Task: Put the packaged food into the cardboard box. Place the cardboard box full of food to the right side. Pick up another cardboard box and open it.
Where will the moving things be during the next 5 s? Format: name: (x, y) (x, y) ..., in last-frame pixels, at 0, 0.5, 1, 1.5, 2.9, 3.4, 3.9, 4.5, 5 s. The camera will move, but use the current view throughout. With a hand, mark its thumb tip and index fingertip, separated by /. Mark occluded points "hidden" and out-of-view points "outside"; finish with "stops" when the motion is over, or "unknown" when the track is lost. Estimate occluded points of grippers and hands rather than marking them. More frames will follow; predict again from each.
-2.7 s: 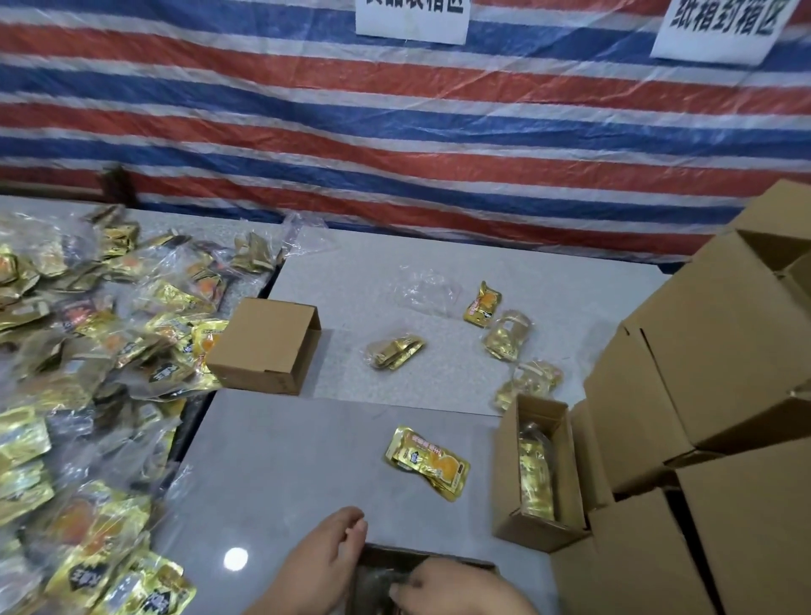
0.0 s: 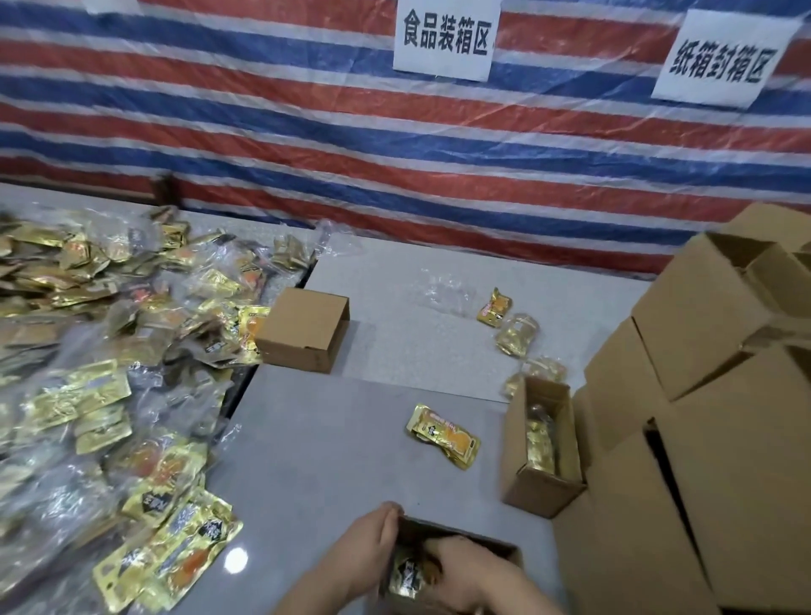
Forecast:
small open cardboard box: (446, 571) (459, 570) (490, 565) (570, 562) hidden hidden (555, 543) stops
small cardboard box with printed flap: (304, 330) (304, 330) (304, 330) (304, 330) (307, 319) (341, 331) (353, 425) (405, 556) (421, 574)
clear bag of gold snack packets: (413, 573) (419, 568) (476, 575) (542, 555) hidden hidden hidden (548, 541) (548, 541)
clear bag of gold snack packets: (535, 375) (535, 375) (535, 375) (535, 375) (537, 367) (536, 364) (536, 362) (419, 488) (389, 546)
left hand: (394, 505)/(406, 516) (401, 498)/(405, 499) (445, 518)/(432, 506) (531, 535)/(526, 529) (348, 338)/(322, 311) (303, 331)/(314, 316) (309, 416)/(320, 414) (364, 495)/(364, 505) (370, 519)/(379, 519)
right hand: (470, 576)/(457, 552) (427, 550)/(426, 566) (513, 546)/(500, 534) (580, 557)/(593, 511) (512, 347)/(521, 352) unknown

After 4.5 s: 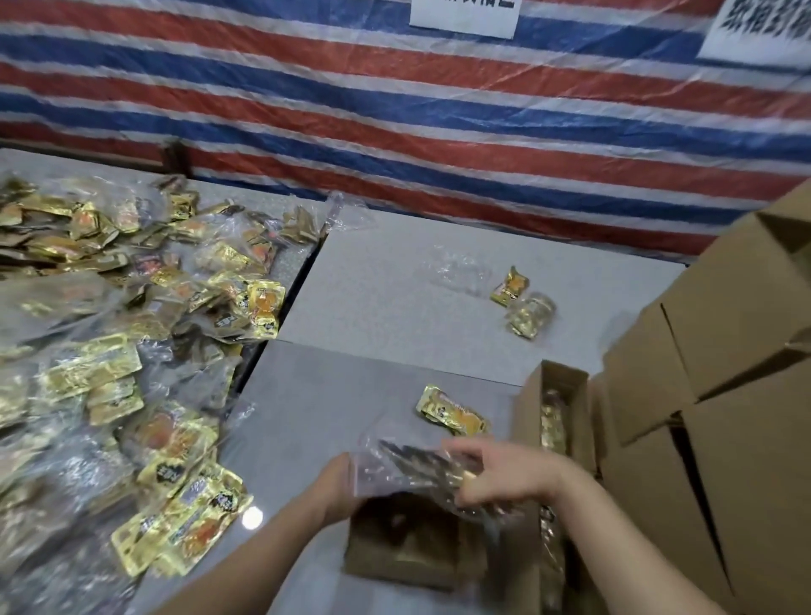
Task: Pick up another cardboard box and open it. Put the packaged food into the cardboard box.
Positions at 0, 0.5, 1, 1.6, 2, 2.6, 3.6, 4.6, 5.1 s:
small cardboard box with printed flap: (412, 539) (427, 563) (417, 558) (433, 563) (436, 554) (439, 548) stops
clear bag of gold snack packets: (428, 474) (396, 532) (393, 546) (390, 562) (401, 559) (425, 553) stops
clear bag of gold snack packets: (531, 314) (531, 314) (531, 314) (531, 314) (531, 314) (531, 314) (536, 313) (466, 329) (513, 369)
left hand: (372, 477)/(372, 487) (377, 502)/(387, 501) (383, 489)/(389, 509) (398, 495)/(402, 513) (398, 498)/(404, 512) (412, 473)/(412, 491) (540, 313)/(518, 296) (463, 359)/(477, 344) (497, 416)/(488, 368)
right hand: (454, 501)/(422, 458) (445, 555)/(397, 511) (430, 556)/(393, 535) (415, 565)/(408, 532) unknown

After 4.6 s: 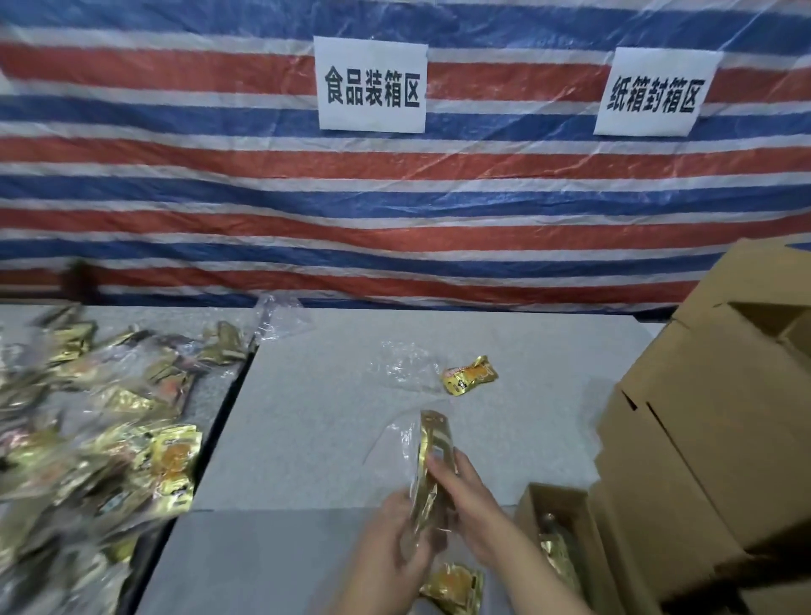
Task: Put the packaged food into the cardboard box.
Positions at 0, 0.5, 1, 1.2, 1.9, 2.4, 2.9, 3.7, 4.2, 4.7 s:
clear bag of gold snack packets: (428, 476) (506, 608) outside outside outside outside outside outside outside outside
left hand: (431, 534)/(445, 505) outside/(468, 595) outside outside outside outside outside outside outside outside
right hand: (419, 456)/(425, 449) (482, 553)/(481, 555) outside outside outside outside outside outside outside outside

